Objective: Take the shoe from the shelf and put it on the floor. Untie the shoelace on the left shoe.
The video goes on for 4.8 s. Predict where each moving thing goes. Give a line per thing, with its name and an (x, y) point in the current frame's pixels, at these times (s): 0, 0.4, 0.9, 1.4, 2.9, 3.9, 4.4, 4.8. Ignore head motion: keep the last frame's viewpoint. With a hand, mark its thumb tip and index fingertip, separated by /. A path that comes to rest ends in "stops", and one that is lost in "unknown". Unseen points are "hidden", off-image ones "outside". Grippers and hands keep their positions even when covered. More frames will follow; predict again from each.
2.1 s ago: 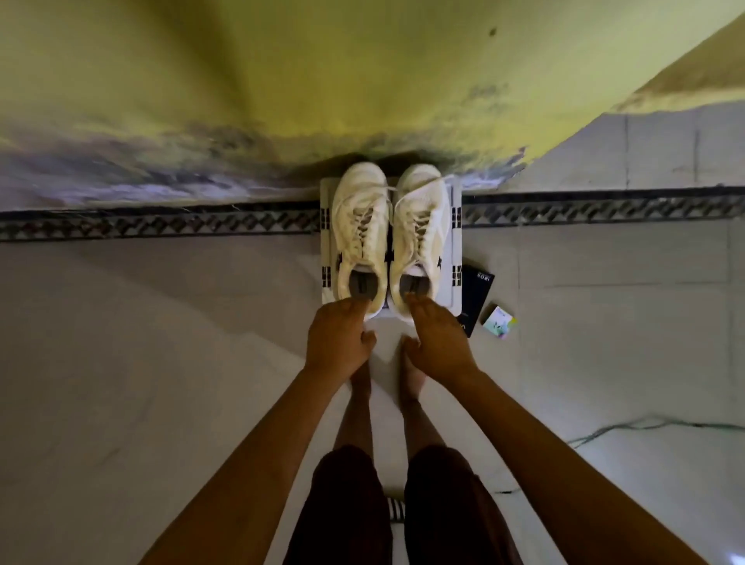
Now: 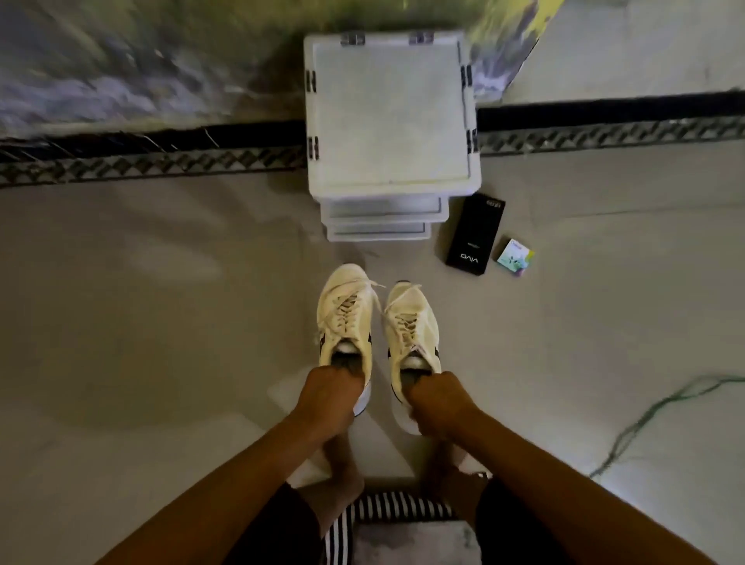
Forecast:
white sneaker (left foot): (346, 330) (361, 320) (359, 324) (363, 360) (358, 330) stops
white sneaker (right foot): (412, 344) (410, 322) (403, 316) stops
white shoelace: (345, 312) (362, 308) (358, 313) (360, 344) (356, 313) stops
left hand: (346, 393)/(349, 384) (340, 397)/(351, 374) (362, 368)/(364, 344) (351, 384)/(356, 360) (361, 333)/(351, 307) (349, 330)/(350, 315) (360, 329)/(354, 308) (361, 330)/(358, 324)
right hand: (415, 410)/(410, 389) (413, 364)/(411, 358) (404, 364)/(402, 355) (406, 379)/(398, 355) (364, 320)/(367, 324) (366, 325)/(368, 320) (362, 334)/(366, 306) (363, 333)/(366, 307)

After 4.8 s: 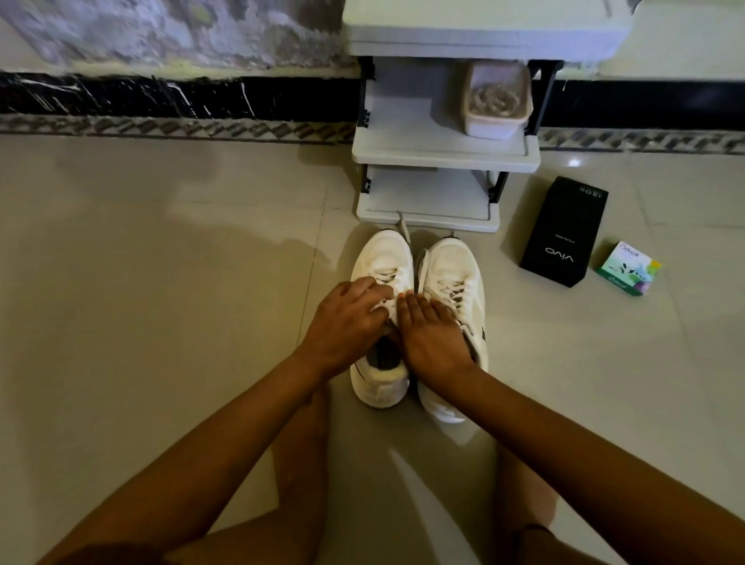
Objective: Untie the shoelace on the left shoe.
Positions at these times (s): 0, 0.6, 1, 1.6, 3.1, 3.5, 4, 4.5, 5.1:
white shoelace: (385, 288) (382, 292) (383, 290) (387, 293) (393, 305) (397, 295) (393, 307) stops
left hand: (387, 316)/(382, 308) (380, 326)/(376, 320) (382, 323)/(381, 318) (387, 319)/(384, 315) (387, 327)/(396, 311) (392, 315)/(391, 315) (378, 323)/(378, 316) (373, 335)/(378, 319) (380, 325)/(382, 309)

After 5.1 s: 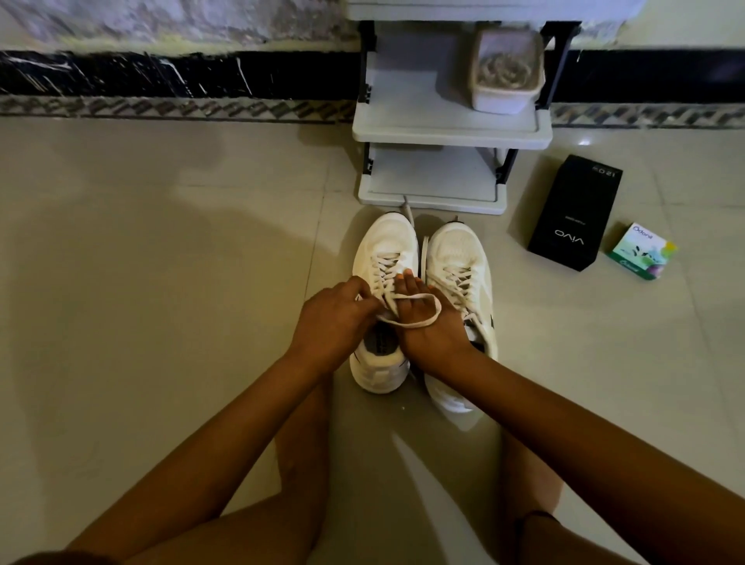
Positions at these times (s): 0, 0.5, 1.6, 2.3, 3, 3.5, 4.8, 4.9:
left hand: (382, 310)/(384, 295) (384, 306)/(390, 289) (390, 315)/(389, 310) (362, 343)/(371, 320) (373, 309)/(373, 304) (365, 311)/(352, 284) (369, 315)/(361, 293) (368, 317)/(361, 302)

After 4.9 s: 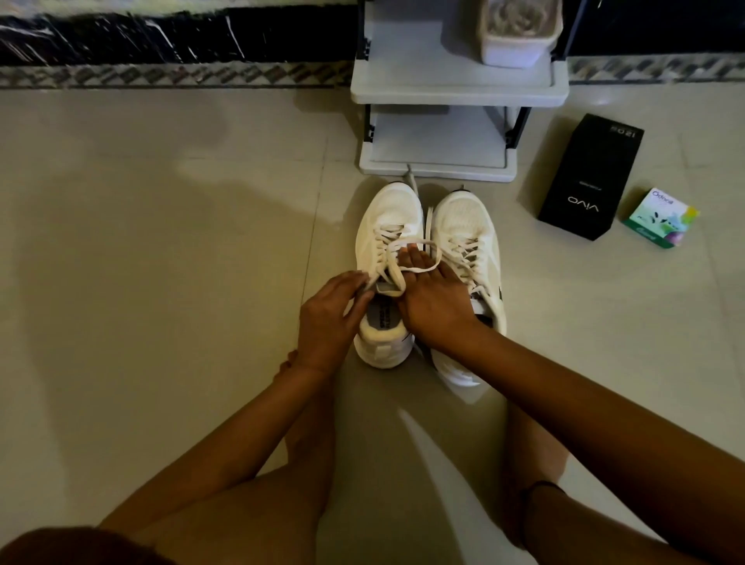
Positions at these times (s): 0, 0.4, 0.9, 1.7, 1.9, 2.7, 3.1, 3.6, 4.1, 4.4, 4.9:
white shoelace: (393, 259) (393, 259) (394, 258) (397, 256) (399, 256) (388, 241) (382, 235) (387, 248) (388, 248) (385, 255) (382, 262)
left hand: (371, 291)/(363, 275) (360, 268)/(362, 267) (370, 271)/(364, 273) (381, 298)/(385, 280) (384, 281)/(385, 279) (376, 298)/(378, 254) (376, 299)/(376, 260) stops
right hand: (390, 283)/(398, 250) (393, 285)/(401, 250) (392, 283)/(401, 248) (394, 285)/(399, 242) (395, 283)/(403, 241) (388, 288)/(395, 267) (373, 274)/(383, 274) (394, 305)/(399, 288) (388, 304)/(394, 282) (400, 304)/(398, 291) (382, 297)/(382, 273)

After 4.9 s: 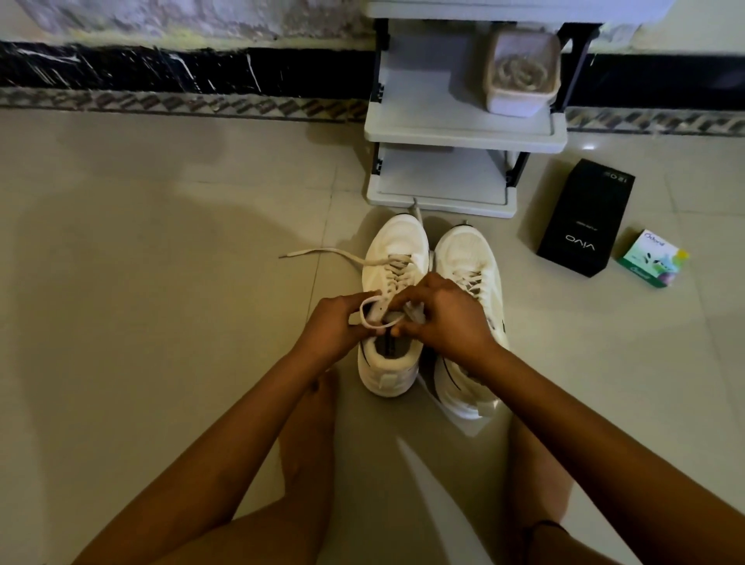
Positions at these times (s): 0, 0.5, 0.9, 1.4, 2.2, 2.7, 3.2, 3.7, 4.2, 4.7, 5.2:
white shoelace: (389, 291) (393, 275) (385, 297) (384, 283) (387, 285) (389, 278) (387, 282) (386, 279) (397, 272) stops
left hand: (383, 327)/(380, 292) (382, 326)/(379, 297) (393, 323)/(382, 295) (386, 329)/(380, 298) (386, 325)/(381, 292) (386, 325)/(382, 294) (380, 327)/(377, 293) (386, 325)/(380, 298) (389, 323)/(384, 289) (368, 303)/(366, 308) (400, 305)/(397, 273)
right hand: (389, 326)/(389, 302) (370, 293)/(377, 296) (407, 328)/(408, 311) (385, 325)/(388, 311) (403, 329)/(403, 311) (395, 318)/(392, 298) (390, 311)/(392, 303) (399, 318)/(403, 308) (422, 283)/(437, 223) (408, 302)/(417, 305) (396, 319)/(409, 276)

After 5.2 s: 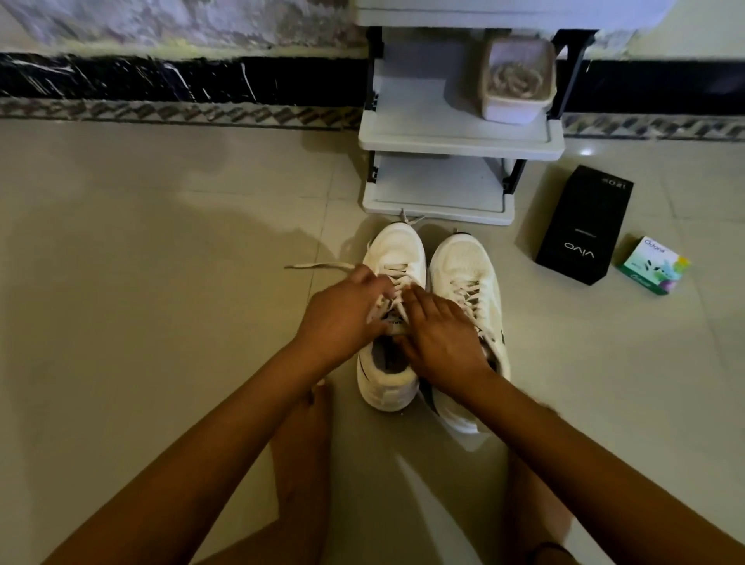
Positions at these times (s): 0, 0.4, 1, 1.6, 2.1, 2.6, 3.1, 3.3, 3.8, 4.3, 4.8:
white shoelace: (395, 284) (396, 281) (395, 284) (397, 291) (400, 292) (402, 300) (405, 293) (409, 304) (413, 310) (412, 305) (410, 293)
left hand: (396, 317)/(392, 283) (393, 306)/(387, 303) (389, 312)/(388, 303) (390, 308)/(391, 302) (392, 311)/(392, 307) (391, 319)/(397, 297) (394, 296)/(403, 290) (390, 311)/(398, 291) (394, 315)/(403, 292) (395, 314)/(403, 291) (395, 293)/(405, 282)
right hand: (393, 330)/(405, 286) (400, 330)/(415, 314) (397, 323)/(410, 291) (398, 322)/(410, 285) (398, 324)/(409, 287) (393, 323)/(404, 291) (397, 327)/(410, 299) (396, 322)/(406, 291) (397, 321)/(405, 302) (395, 320)/(403, 286) (400, 340)/(414, 310)

